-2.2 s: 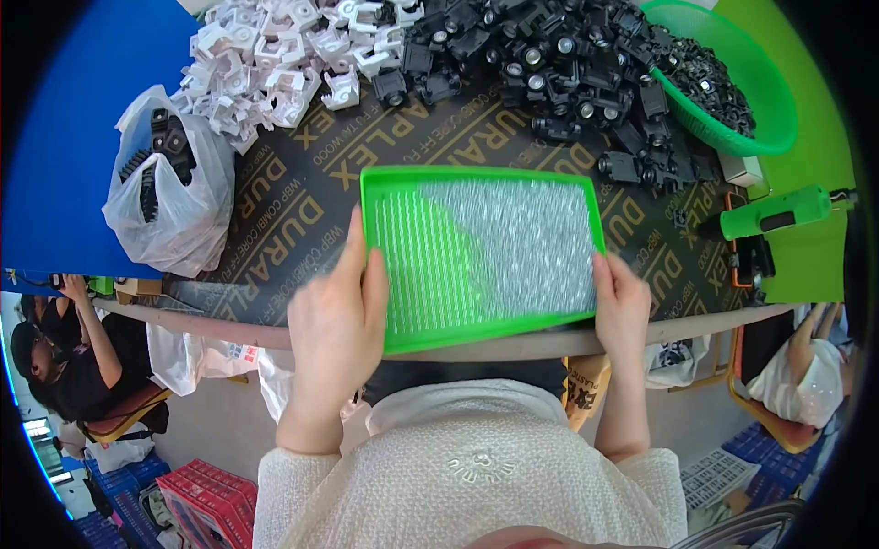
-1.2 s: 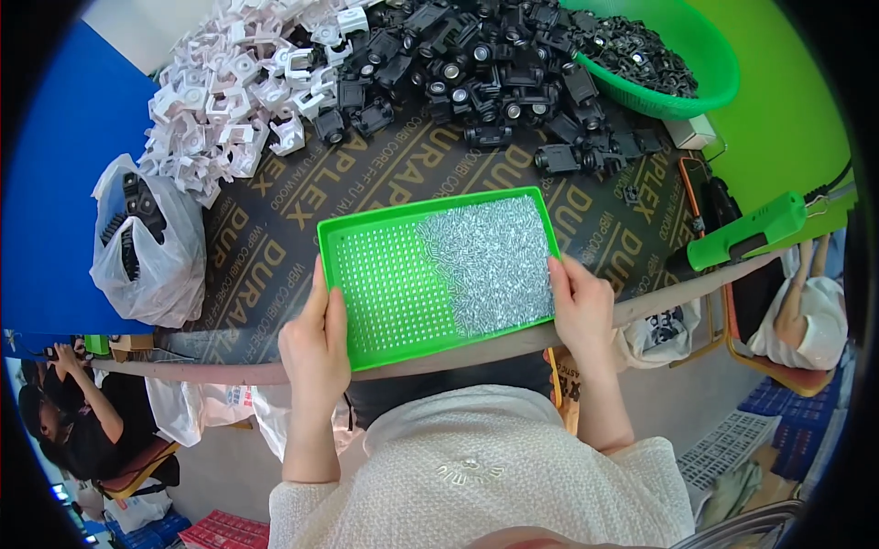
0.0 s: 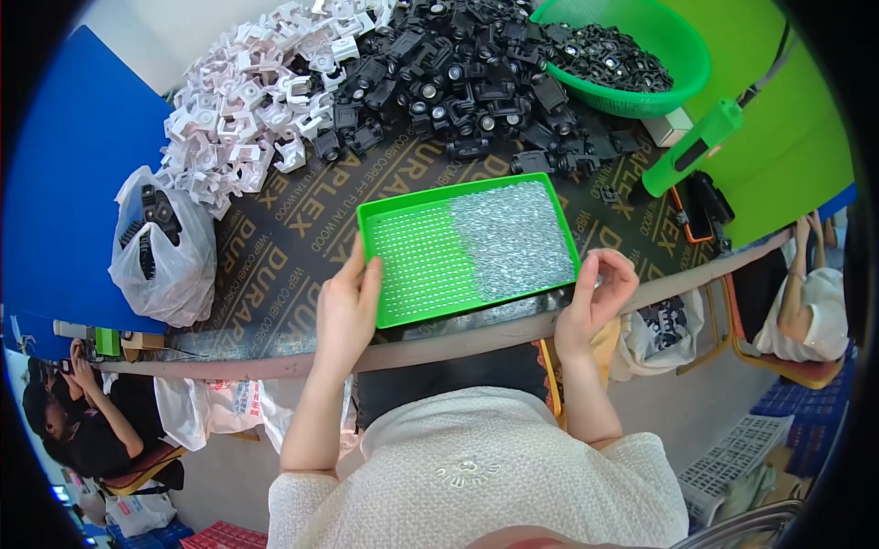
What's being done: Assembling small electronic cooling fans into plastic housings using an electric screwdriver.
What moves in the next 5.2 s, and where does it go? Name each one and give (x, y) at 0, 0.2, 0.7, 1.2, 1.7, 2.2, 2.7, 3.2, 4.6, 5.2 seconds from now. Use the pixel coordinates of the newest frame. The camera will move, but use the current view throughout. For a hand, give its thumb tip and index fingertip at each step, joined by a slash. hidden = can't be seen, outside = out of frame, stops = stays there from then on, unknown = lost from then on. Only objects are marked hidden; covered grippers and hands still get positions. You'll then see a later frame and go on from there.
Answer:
green tray of screws: (467, 248) (503, 238) (560, 214) stops
white plastic housing: hidden hidden hidden hidden hidden hidden hidden (362, 193) (401, 228) (401, 228)
white plastic housing: hidden hidden hidden hidden hidden hidden hidden (420, 260) (434, 218) (438, 216)
white plastic housing: hidden hidden hidden hidden hidden hidden hidden (402, 279) (428, 297) (428, 297)
left hand: (373, 262)/(359, 233) (422, 259)/(404, 222) (289, 80)/(246, 53) (260, 116)/(240, 83) (270, 103)/(243, 67) (258, 99)/(239, 79) (402, 259)/(390, 214) (363, 207)/(360, 189) (312, 140)/(282, 116) (330, 279)/(324, 249)
right hand: (588, 263)/(602, 252) (585, 262)/(605, 248) (583, 271)/(603, 257) (585, 277)/(596, 263) (456, 323)/(438, 294) (475, 298)/(479, 288) (475, 285)/(472, 246) (424, 298)/(408, 248) (439, 283)/(440, 251) (444, 272)/(437, 231)

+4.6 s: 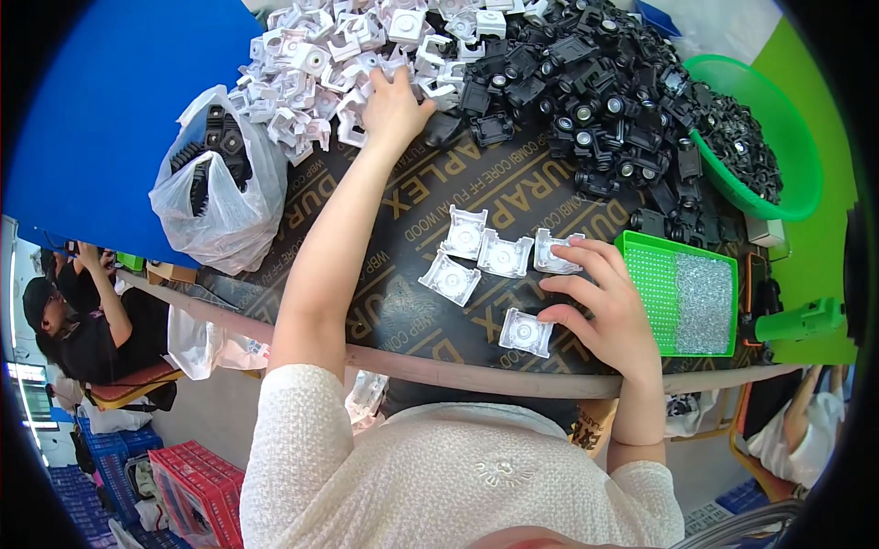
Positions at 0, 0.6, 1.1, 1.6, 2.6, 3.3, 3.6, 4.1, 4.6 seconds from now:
white plastic housing: (450, 279) (452, 277) (487, 303) stops
white plastic housing: (504, 254) (504, 254) (504, 254) (504, 254) (554, 283) stops
white plastic housing: (558, 251) (558, 247) (580, 248) (581, 246) (591, 272) stops
white plastic housing: hidden (423, 220) (449, 251) stops
white plastic housing: hidden hidden hidden hidden (578, 189) (594, 213) (585, 222) stops
left hand: (428, 106)/(402, 70) (418, 269)/(421, 234) (372, 171)/(346, 123) (388, 129)/(360, 81) (490, 219)/(520, 184) (463, 215)/(489, 211) (453, 204)/(473, 199) (461, 199)/(474, 191) (460, 197)/(474, 190)
right hand: (543, 320)/(555, 289) (546, 307)/(554, 263) (573, 277)/(584, 251) (569, 281)/(576, 257) (566, 291)/(573, 265) (597, 229)/(605, 216) (634, 210)/(640, 192) (707, 144)/(727, 130) (713, 131)/(733, 135)

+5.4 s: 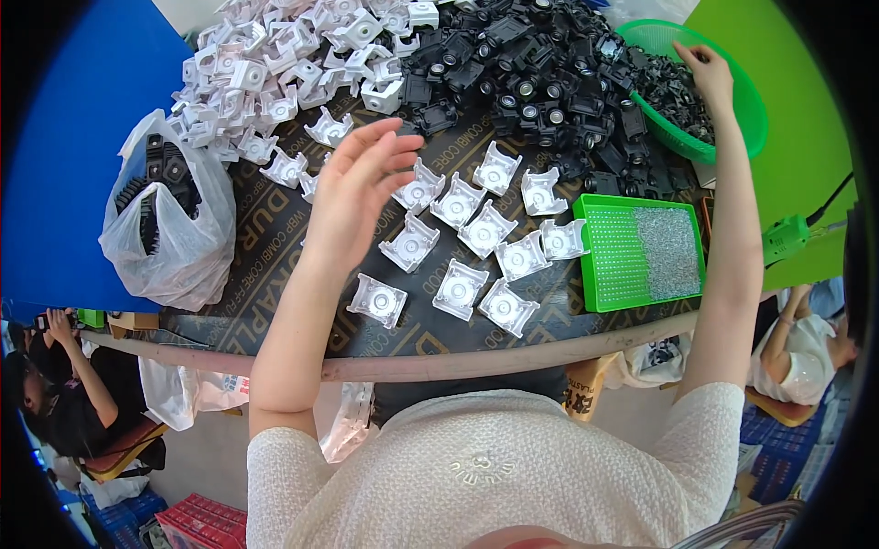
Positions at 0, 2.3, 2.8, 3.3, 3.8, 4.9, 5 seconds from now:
white plastic housing: (419, 187) (419, 187) (419, 187) (390, 196) (391, 187) (407, 191) (411, 190)
small black part: hidden (454, 202) (437, 182) (417, 153) (394, 153) (401, 171) (402, 171)
left hand: (391, 139)/(407, 129) (295, 121)/(323, 109) (369, 148)/(370, 136) (373, 195)/(351, 186) (380, 198)/(349, 183) (399, 212)/(378, 173) (402, 214)/(378, 177)
right hand: (672, 47)/(682, 55) (463, 206)/(469, 191) (443, 169)/(447, 159) (424, 155)/(427, 147) (395, 151)/(400, 140) (409, 163)/(411, 155) (407, 163)/(410, 155)

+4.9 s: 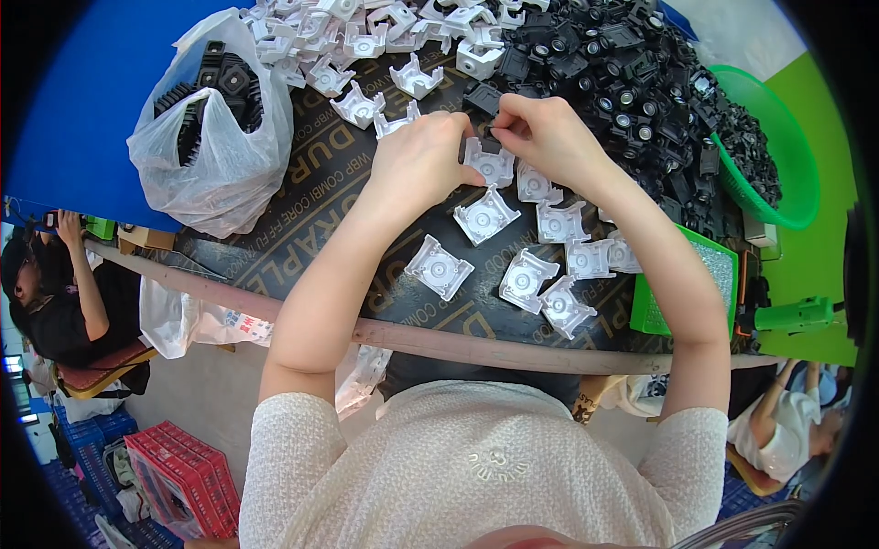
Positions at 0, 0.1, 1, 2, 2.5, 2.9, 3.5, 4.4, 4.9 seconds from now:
handful of small black parts: hidden hidden hidden (459, 149) (476, 181) (491, 148) hidden hidden (546, 132)
small black part: hidden hidden hidden hidden hidden (596, 109) (581, 144) (571, 156) hidden
left hand: (476, 181)/(463, 136) (479, 184)/(462, 140) (479, 186)/(461, 145) (501, 106)/(486, 98) (484, 81)/(520, 138) (525, 168)/(511, 143) (565, 191)/(547, 150) (559, 192)/(551, 157) (584, 152)/(561, 141)
right hand: (500, 135)/(504, 127) (498, 134)/(503, 127) (498, 141)/(499, 132) (508, 131)/(499, 118) (501, 165)/(494, 130) (593, 121)/(590, 96) (581, 155)/(583, 138) (576, 169)/(580, 153) (577, 178)/(584, 164)

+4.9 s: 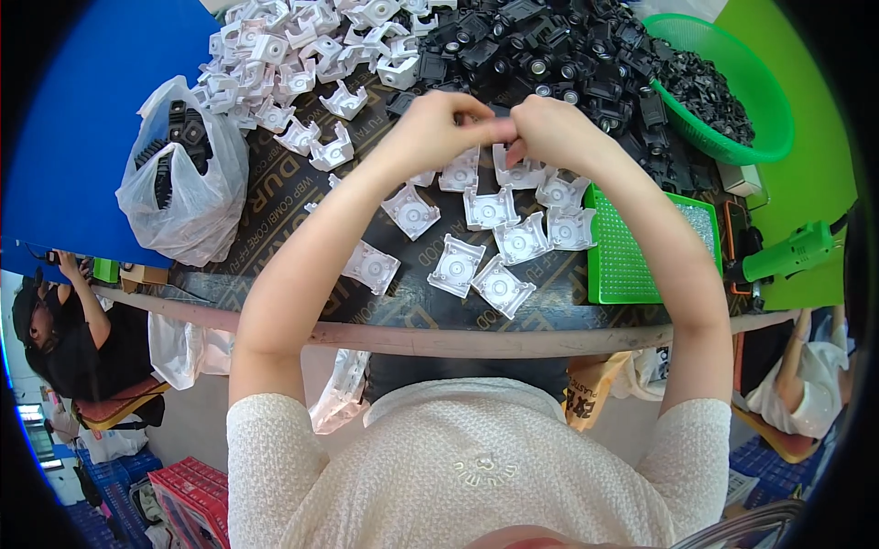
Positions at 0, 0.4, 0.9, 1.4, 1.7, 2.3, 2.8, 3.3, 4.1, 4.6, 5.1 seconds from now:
handful of small black parts: (464, 121) (441, 147) (440, 149) (407, 140) hidden hidden hidden hidden hidden (407, 157) (402, 176)
small black part: hidden hidden (473, 129) (479, 126) (477, 143) (462, 138) (458, 142) (462, 145) (468, 153) hidden hidden
left hand: (502, 131)/(486, 127) (432, 59)/(485, 113) (453, 69)/(480, 111) (450, 155)/(443, 148) (444, 155)/(444, 127) (444, 186)/(431, 136) (450, 189)/(426, 159) (454, 186)/(435, 159) (451, 184)/(441, 152) (411, 87)/(429, 111) (400, 119)/(429, 130)
right hand: (515, 160)/(522, 145) (470, 128)/(473, 103) (478, 113)/(471, 96) (496, 126)/(481, 113) (482, 142)/(473, 133) (467, 133)/(468, 125) (465, 142)/(464, 131) (475, 147)/(473, 138) (491, 147)/(470, 146) (427, 157)/(423, 126) (426, 180)/(406, 162)

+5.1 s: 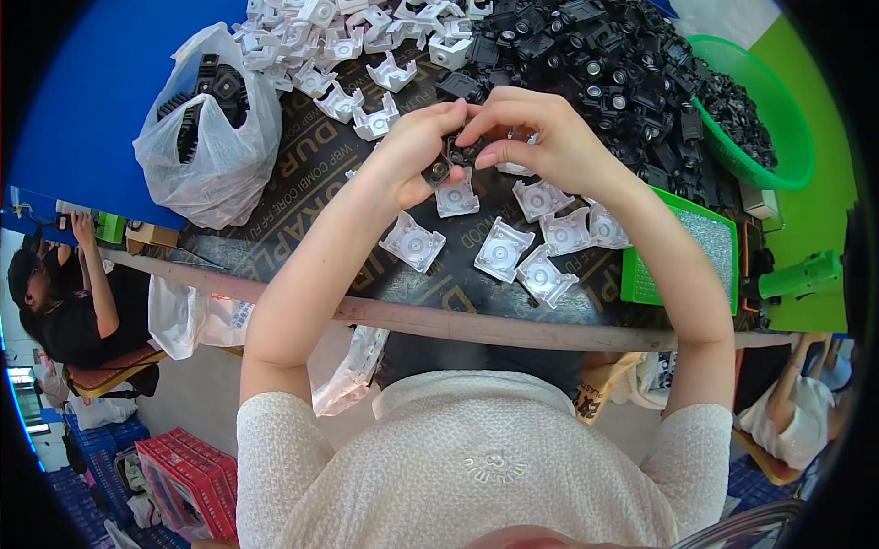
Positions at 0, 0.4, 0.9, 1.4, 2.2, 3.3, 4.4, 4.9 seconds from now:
white plastic housing: (456, 194) (455, 189) (468, 192) (479, 192) stops
handful of small black parts: (449, 155) hidden hidden hidden hidden hidden hidden (427, 156)
small black part: hidden (512, 133) (490, 150) (470, 166) (473, 169) (472, 166) (468, 168) hidden
left hand: (454, 98)/(480, 112) (437, 185)/(468, 152) (445, 205)/(448, 166) (473, 214)/(448, 173) (466, 218)/(450, 175) (462, 214)/(446, 175) (460, 215)/(447, 175) (479, 176)/(467, 127)
right hand: (481, 161)/(463, 140) (511, 119)/(505, 117) (497, 143)/(496, 134) (479, 170)/(486, 163) (495, 170)/(487, 165) (494, 173)/(491, 166) (498, 188)/(482, 174) (534, 132)/(515, 106)

